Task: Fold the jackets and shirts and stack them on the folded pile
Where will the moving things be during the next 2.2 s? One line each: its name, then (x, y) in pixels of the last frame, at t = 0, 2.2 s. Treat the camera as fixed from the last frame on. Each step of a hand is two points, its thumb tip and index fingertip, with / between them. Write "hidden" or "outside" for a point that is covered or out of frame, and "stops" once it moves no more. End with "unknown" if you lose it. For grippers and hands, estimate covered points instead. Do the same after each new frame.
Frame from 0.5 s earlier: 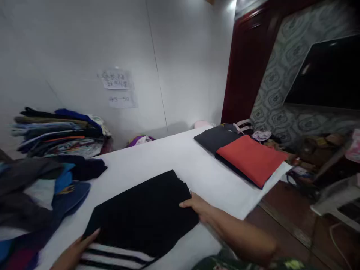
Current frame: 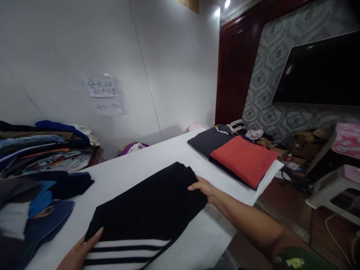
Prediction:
black garment with white stripes: (145, 214) (211, 138)
left hand: (101, 233)/(111, 228) (200, 142)/(198, 142)
right hand: (189, 191)/(185, 181) (206, 151)/(206, 147)

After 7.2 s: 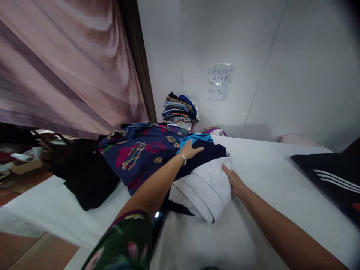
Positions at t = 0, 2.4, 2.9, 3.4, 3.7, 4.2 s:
white hoodie with dark grey sleeves: (204, 187) hidden (259, 201) (265, 204) (270, 204) (269, 186)
navy jacket with light blue panels: (201, 150) (154, 148) (153, 150) (158, 151) stops
left hand: (199, 148)/(191, 140) (146, 116)/(140, 105) (162, 141)/(160, 135) (232, 179)/(228, 177) (248, 190)/(245, 187) (216, 144)/(220, 136)

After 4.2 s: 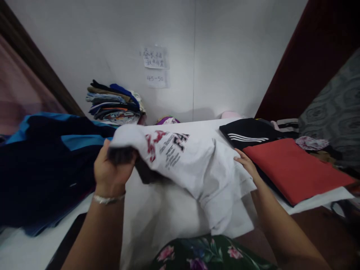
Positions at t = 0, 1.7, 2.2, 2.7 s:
white hoodie with dark grey sleeves: (183, 161) (174, 169) stops
left hand: (109, 139)/(125, 129) (110, 171)/(113, 164) (106, 185)/(111, 181) (113, 188)/(116, 184)
right hand: (233, 158)/(234, 150) (206, 158)/(205, 161) (180, 198)/(177, 180) (194, 158)/(191, 160)

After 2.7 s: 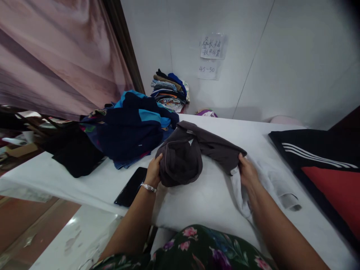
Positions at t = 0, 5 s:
white hoodie with dark grey sleeves: (211, 157) (213, 170)
left hand: (163, 155)/(165, 153) (199, 147)/(198, 142)
right hand: (237, 154)/(231, 156) (234, 146)/(236, 143)

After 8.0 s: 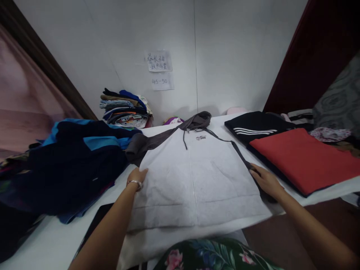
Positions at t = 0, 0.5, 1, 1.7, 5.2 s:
white hoodie with dark grey sleeves: (194, 176) (195, 175) (193, 171) (195, 172) (184, 175)
left hand: (147, 169)/(143, 172) (152, 168)/(148, 163) (185, 173)/(185, 168) (173, 144)/(188, 144) (192, 154)/(186, 150)
right hand: (251, 173)/(248, 166) (265, 164)/(263, 165) (296, 84)/(296, 82) (213, 175)/(202, 164) unknown

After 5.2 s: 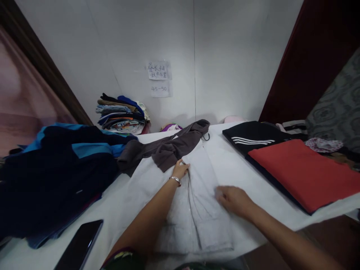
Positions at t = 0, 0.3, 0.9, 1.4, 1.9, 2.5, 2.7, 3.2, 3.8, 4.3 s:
white hoodie with dark grey sleeves: (180, 187) (180, 185) (179, 182) (179, 184) (179, 186) (178, 186) (179, 185) (182, 178) (183, 175) (183, 182)
left hand: (189, 164)/(183, 160) (190, 163)/(183, 160) (190, 172)/(189, 164) (190, 173)/(190, 164) (190, 174)/(190, 165) (190, 170)/(190, 166) (185, 157)/(185, 155) (190, 141)/(187, 138) (188, 140)/(186, 136) (201, 163)/(199, 156)

